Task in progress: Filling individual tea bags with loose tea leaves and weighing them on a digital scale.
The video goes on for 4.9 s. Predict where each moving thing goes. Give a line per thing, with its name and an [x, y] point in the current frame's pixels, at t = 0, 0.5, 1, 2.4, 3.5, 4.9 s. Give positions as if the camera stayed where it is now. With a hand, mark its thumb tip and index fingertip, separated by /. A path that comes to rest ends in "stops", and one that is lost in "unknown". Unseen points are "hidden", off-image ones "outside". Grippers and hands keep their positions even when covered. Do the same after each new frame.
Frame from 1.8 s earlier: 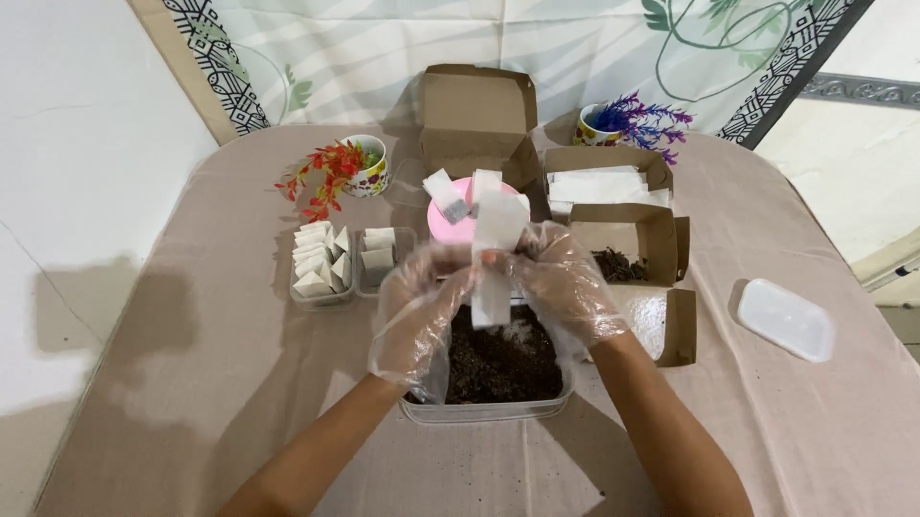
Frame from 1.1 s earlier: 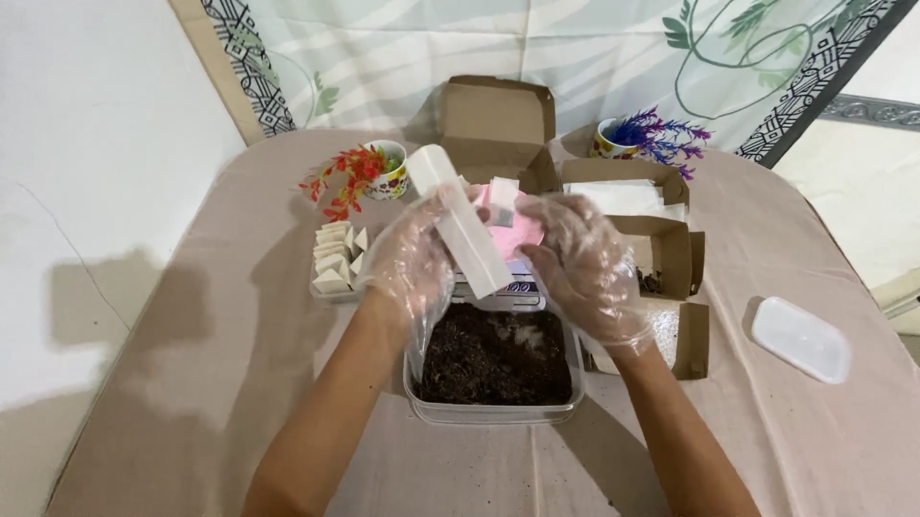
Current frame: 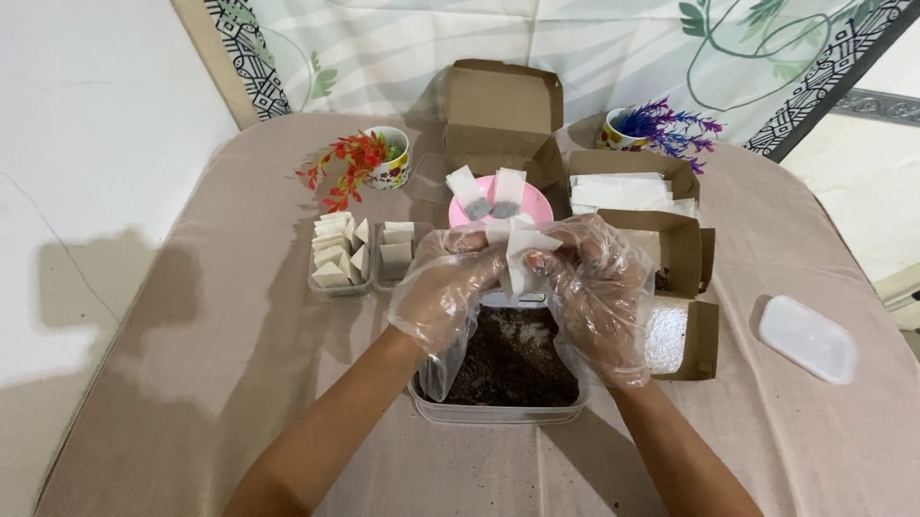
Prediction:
white paper tea bag: [523, 254] [521, 267] [517, 275] [506, 268] [513, 276] [525, 247]
left hand: [506, 232]/[511, 234] [509, 247]/[535, 242] [518, 274]/[530, 260] [513, 247]/[515, 250] [504, 278]/[497, 288] [520, 272]/[514, 260]
right hand: [555, 247]/[547, 214] [534, 253]/[536, 237] [523, 253]/[536, 247] [501, 302]/[512, 311] [534, 277]/[533, 272] [525, 254]/[523, 249]

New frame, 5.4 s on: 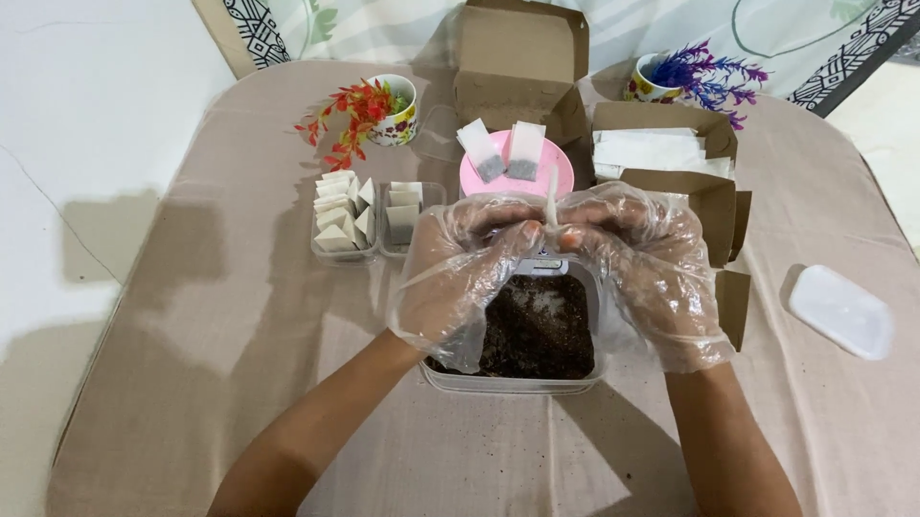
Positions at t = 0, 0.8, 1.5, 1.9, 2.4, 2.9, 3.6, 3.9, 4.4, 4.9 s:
white paper tea bag: [552, 208] [543, 204] [540, 220] [536, 219] [530, 217] [524, 216] [536, 211] stops
left hand: [541, 228]/[535, 206] [542, 233]/[535, 214] [554, 246]/[552, 242] [557, 264]/[547, 276] [556, 248]/[553, 255] [519, 210]/[527, 188] [528, 233]/[534, 190] [540, 230]/[523, 185] [531, 232]/[516, 194] [532, 231]/[523, 190]
right hand: [558, 224]/[559, 216] [553, 224]/[539, 219] [551, 208]/[550, 196] [550, 216]/[521, 221] [586, 195]/[573, 188] [558, 218]/[545, 201] [542, 231]/[540, 210] [537, 229]/[539, 215] [525, 235]/[533, 222] [535, 225]/[544, 216]

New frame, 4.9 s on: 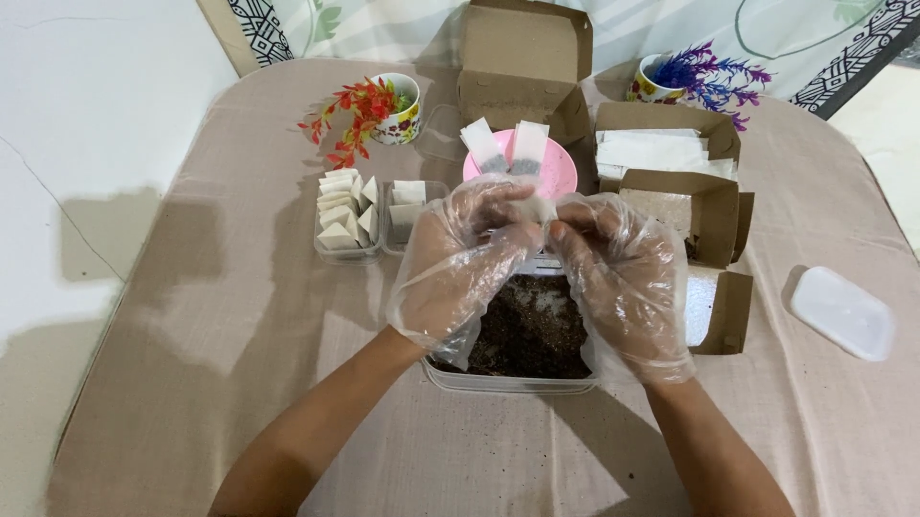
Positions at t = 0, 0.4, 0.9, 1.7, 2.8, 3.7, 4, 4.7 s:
white paper tea bag: [538, 211] [535, 219] [531, 232] [540, 222] [561, 215] [534, 200] stops
left hand: [538, 231]/[528, 191] [539, 229]/[524, 191] [507, 222]/[507, 199] [538, 245]/[535, 230] [523, 229]/[538, 218] [501, 211]/[515, 202] [500, 214]/[510, 198] [490, 209]/[512, 202]
right hand: [540, 225]/[550, 217] [549, 224]/[552, 221] [564, 231]/[560, 219] [552, 240]/[573, 215] [554, 238]/[554, 230] [614, 235]/[582, 241] [555, 310]/[554, 310] [522, 331]/[508, 302]

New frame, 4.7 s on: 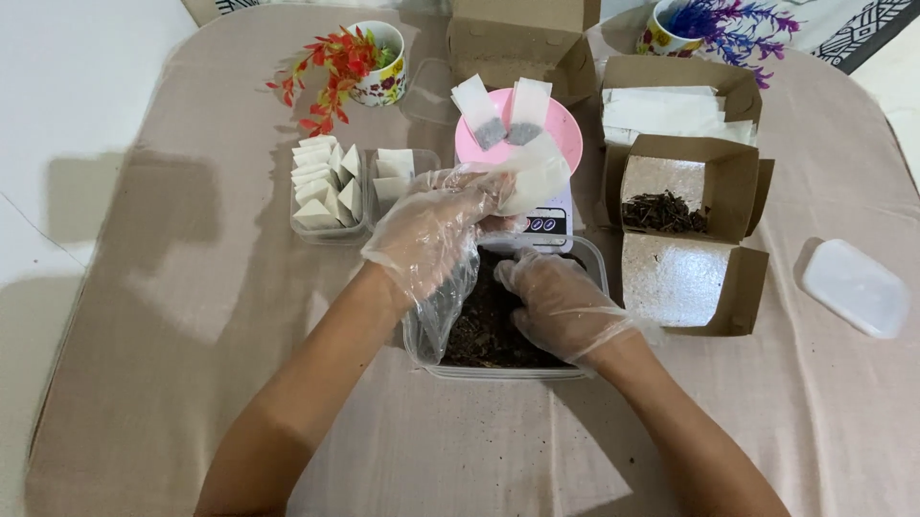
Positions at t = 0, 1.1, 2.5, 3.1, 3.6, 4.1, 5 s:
white paper tea bag: [533, 174] [533, 172] [537, 171] [534, 173] [533, 174] [537, 178] [505, 235]
left hand: [483, 184]/[509, 175] [495, 186]/[495, 169] [467, 171]/[490, 167] [484, 172]/[503, 163] [496, 172]/[505, 174] [504, 191]/[510, 176] [486, 239]/[494, 235]
right hand: [519, 313]/[504, 281] [563, 307]/[551, 296] [566, 282]/[544, 261] [538, 297]/[541, 277] [548, 283]/[545, 287] [537, 274]/[540, 281] [560, 276]/[544, 272]

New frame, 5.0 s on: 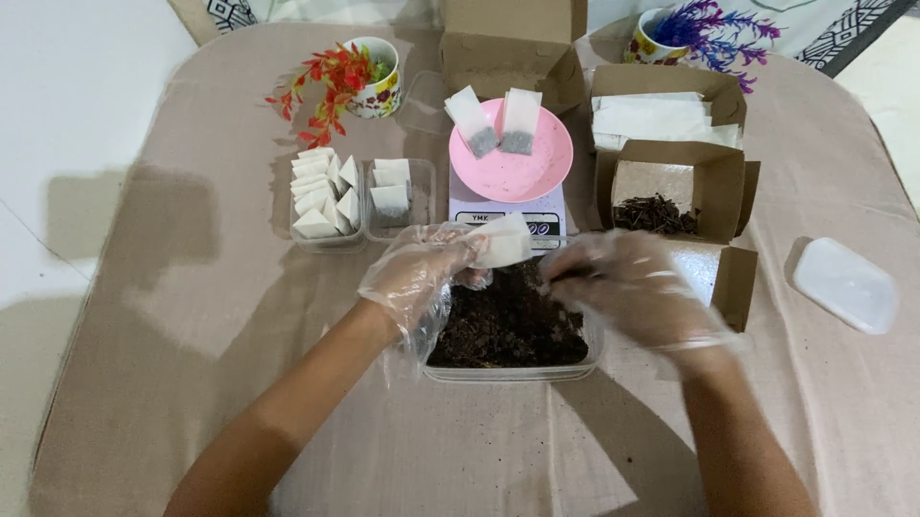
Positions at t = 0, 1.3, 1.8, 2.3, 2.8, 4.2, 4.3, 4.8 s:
white paper tea bag: [500, 241] [526, 274] [517, 258] [506, 247] [502, 245] [517, 267] [522, 269] [524, 270]
left hand: [482, 246]/[490, 242] [524, 276]/[518, 276] [494, 244]/[503, 252] [492, 232]/[493, 237] [495, 227]/[488, 240] [506, 264]/[495, 281] stops
right hand: [555, 280]/[539, 276] [567, 264]/[552, 265] [576, 262]/[558, 253] [561, 275]/[565, 281] [552, 296]/[554, 286] [563, 285]/[555, 265] [557, 284]/[550, 266] [560, 281]/[547, 272]

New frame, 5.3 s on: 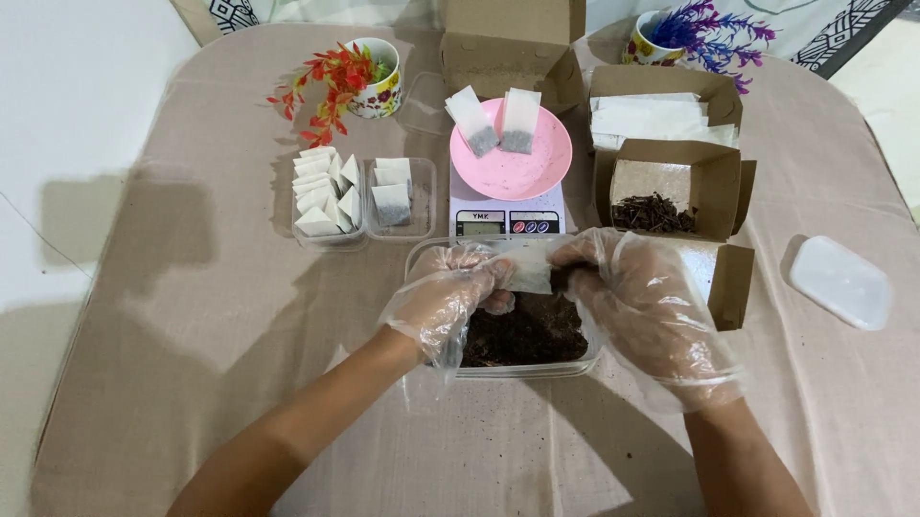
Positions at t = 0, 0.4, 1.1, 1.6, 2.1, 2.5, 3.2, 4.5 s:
white paper tea bag: [526, 267] [523, 267] [501, 243] [505, 243] [511, 253] [522, 264] [515, 261] [538, 250]
left hand: [508, 269]/[504, 279] [506, 268]/[502, 271] [491, 247]/[495, 249] [485, 245]/[492, 244] [489, 254]/[503, 250] [504, 270]/[517, 262] [501, 256]/[503, 267] [505, 277]/[520, 272]
right hand: [585, 277]/[553, 260] [583, 271]/[559, 261] [536, 321]/[538, 287] [536, 296]/[531, 294] [567, 275]/[555, 260] [556, 259]/[549, 260] [578, 259]/[565, 253] [531, 267]/[527, 266]

